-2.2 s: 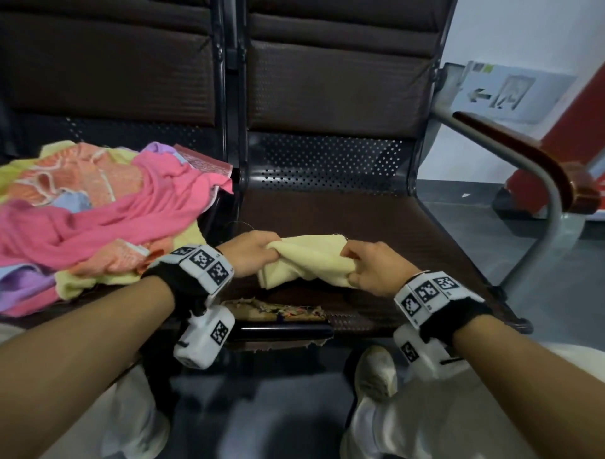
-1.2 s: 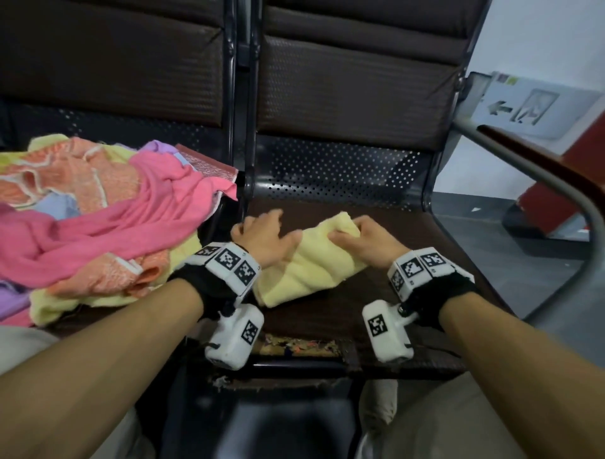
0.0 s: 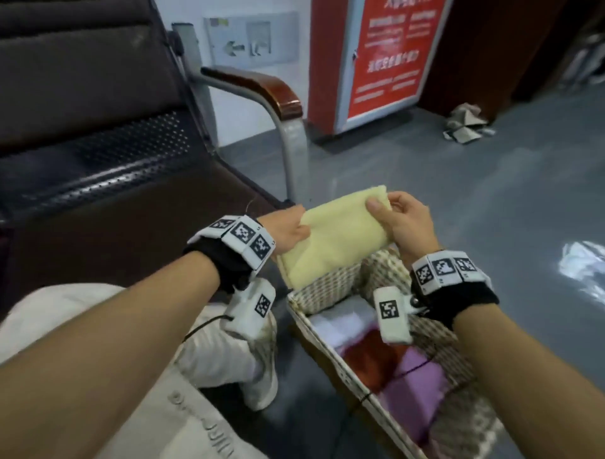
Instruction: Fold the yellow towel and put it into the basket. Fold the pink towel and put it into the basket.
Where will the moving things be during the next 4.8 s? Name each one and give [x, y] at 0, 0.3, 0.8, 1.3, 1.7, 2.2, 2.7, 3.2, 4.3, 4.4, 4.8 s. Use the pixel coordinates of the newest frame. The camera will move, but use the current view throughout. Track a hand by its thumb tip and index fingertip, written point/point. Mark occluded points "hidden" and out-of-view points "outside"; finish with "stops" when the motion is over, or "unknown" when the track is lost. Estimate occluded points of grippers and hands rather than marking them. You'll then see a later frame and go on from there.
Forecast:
pale yellow towel: [336, 237] [382, 299] [370, 351] [344, 365] hidden hidden hidden hidden hidden hidden hidden
pink towel: outside outside outside outside outside outside outside outside [25, 271] [19, 275] [15, 270]
left hand: [309, 227]/[301, 227] [352, 298]/[347, 294] [353, 311]/[356, 315] [226, 210]/[241, 209] outside outside outside outside [2, 235]/outside outside outside
right hand: [367, 202]/[374, 203] [403, 278]/[406, 273] [393, 330]/[395, 326] [260, 210]/[256, 212] outside outside outside outside [51, 216]/[9, 216] [60, 216]/[21, 220] [83, 203]/[79, 209]

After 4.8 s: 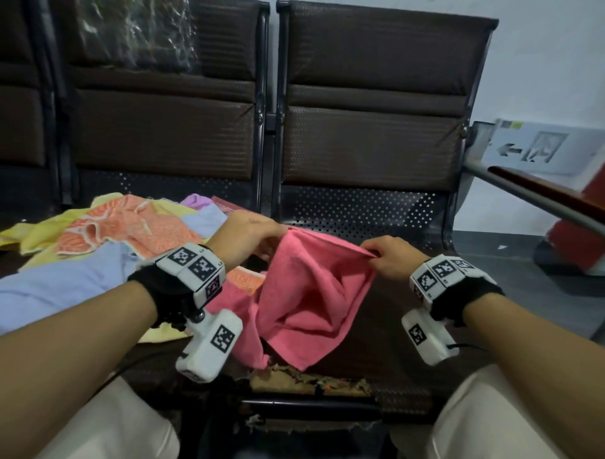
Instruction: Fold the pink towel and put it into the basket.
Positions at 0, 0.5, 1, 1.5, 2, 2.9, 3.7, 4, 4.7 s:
pink towel: [304, 298] [309, 259] [294, 302] [298, 286] [298, 269] [311, 255] [302, 289] [295, 277] [282, 279]
left hand: [287, 230]/[284, 244] [255, 193]/[258, 203] [270, 268]/[270, 272] [276, 213]/[277, 225] [286, 213]/[286, 212] [263, 242]/[263, 248] [289, 253]/[290, 257] [279, 208]/[287, 216] [278, 194]/[283, 214]
right hand: [368, 262]/[360, 265] [368, 220]/[361, 217] [372, 314]/[375, 302] [332, 232]/[335, 240] [334, 177]/[331, 191] [380, 165]/[371, 173] [342, 306]/[349, 302] [320, 210]/[318, 200] [292, 228]/[294, 230]

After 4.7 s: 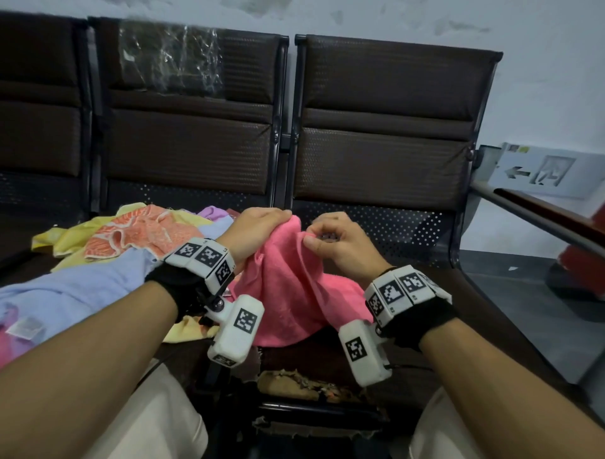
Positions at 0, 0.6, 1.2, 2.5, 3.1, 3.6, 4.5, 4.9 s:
pink towel: [293, 286] [302, 281] [307, 289] [292, 286] [286, 292] [286, 295] [333, 242] [333, 265]
left hand: [292, 210]/[295, 228] [282, 245]/[289, 247] [303, 224]/[308, 229] [257, 214]/[268, 218] [223, 222]/[234, 230] [221, 220]/[227, 223] [220, 126]/[237, 131] [220, 157]/[232, 157]
right hand: [303, 241]/[305, 242] [335, 212]/[335, 225] [315, 220]/[318, 229] [337, 309]/[353, 294] [377, 294]/[372, 290] [373, 297]/[368, 290] [451, 150]/[456, 140] [444, 168]/[442, 164]

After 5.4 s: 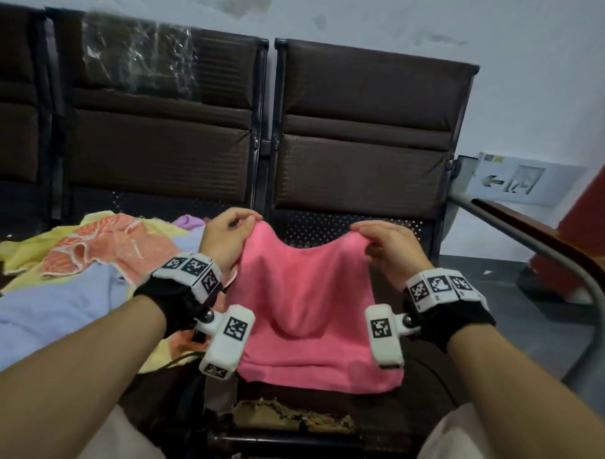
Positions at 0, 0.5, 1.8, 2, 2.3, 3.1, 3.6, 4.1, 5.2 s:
pink towel: [310, 308] [313, 324] [293, 336] [291, 353] [304, 356] [336, 197] outside [340, 357] [339, 369]
left hand: [254, 219]/[262, 218] [281, 252]/[288, 250] [266, 236]/[275, 244] [277, 260]/[294, 250] [277, 232]/[286, 234] [287, 113]/[291, 117] [304, 346]/[311, 347] [292, 299]/[305, 290] [297, 380]/[306, 362]
right hand: [359, 234]/[350, 229] [330, 252]/[330, 251] [312, 283]/[317, 257] [332, 298]/[340, 291] [352, 243]/[365, 242] [384, 128]/[380, 120] [396, 360]/[394, 354] [361, 297]/[361, 300] [366, 377]/[357, 367]

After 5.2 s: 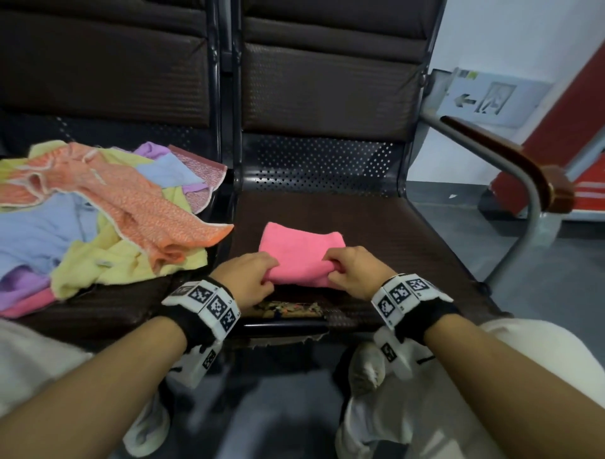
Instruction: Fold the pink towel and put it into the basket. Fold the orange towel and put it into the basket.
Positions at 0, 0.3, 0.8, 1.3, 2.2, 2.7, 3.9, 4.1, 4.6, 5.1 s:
pink towel: [301, 255] [301, 259] [297, 238] [303, 205] outside outside outside hidden hidden hidden
orange patterned towel with white trim: [118, 197] [118, 197] [118, 197] [118, 197] [118, 197] [118, 197] [118, 197] [118, 197] [118, 197] [112, 185]
left hand: [271, 281]/[279, 267] [263, 248]/[274, 247] [261, 239]/[267, 231] [302, 231]/[279, 171] outside/[604, 363] outside [463, 249]/[474, 257] [325, 201]/[330, 204] [166, 224]/[166, 220] [171, 231]/[170, 208]
right hand: [331, 274]/[324, 268] [324, 286]/[325, 250] [316, 241]/[337, 244] [304, 203]/[315, 189] outside outside [486, 269]/[476, 267] [365, 198]/[360, 199] [191, 231]/[193, 223] [189, 212]/[195, 214]

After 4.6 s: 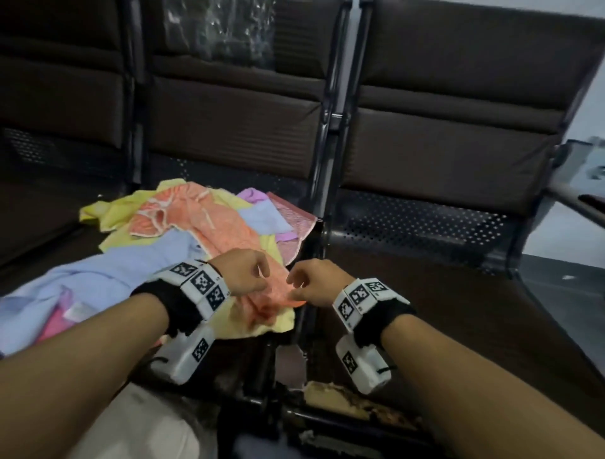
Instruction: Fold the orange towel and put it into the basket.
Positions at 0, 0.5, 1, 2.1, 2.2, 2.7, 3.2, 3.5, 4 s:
orange patterned towel with white trim: [222, 237] [226, 239] [354, 275] [383, 290] [393, 307] [386, 306] [404, 302] [411, 317] [387, 329]
left hand: [266, 286]/[266, 280] [267, 291]/[268, 264] [359, 251]/[344, 260] [401, 233]/[397, 258] [404, 229]/[408, 250] [394, 247]/[374, 225] [362, 283]/[352, 288] [367, 259]/[352, 275] [366, 269]/[365, 266]
right hand: [287, 295]/[287, 285] [288, 275]/[292, 277] [444, 234]/[432, 244] [428, 252]/[437, 250] [422, 256]/[430, 255] [413, 268]/[413, 275] [454, 242]/[443, 256] [527, 235]/[506, 248] [421, 325]/[427, 317]

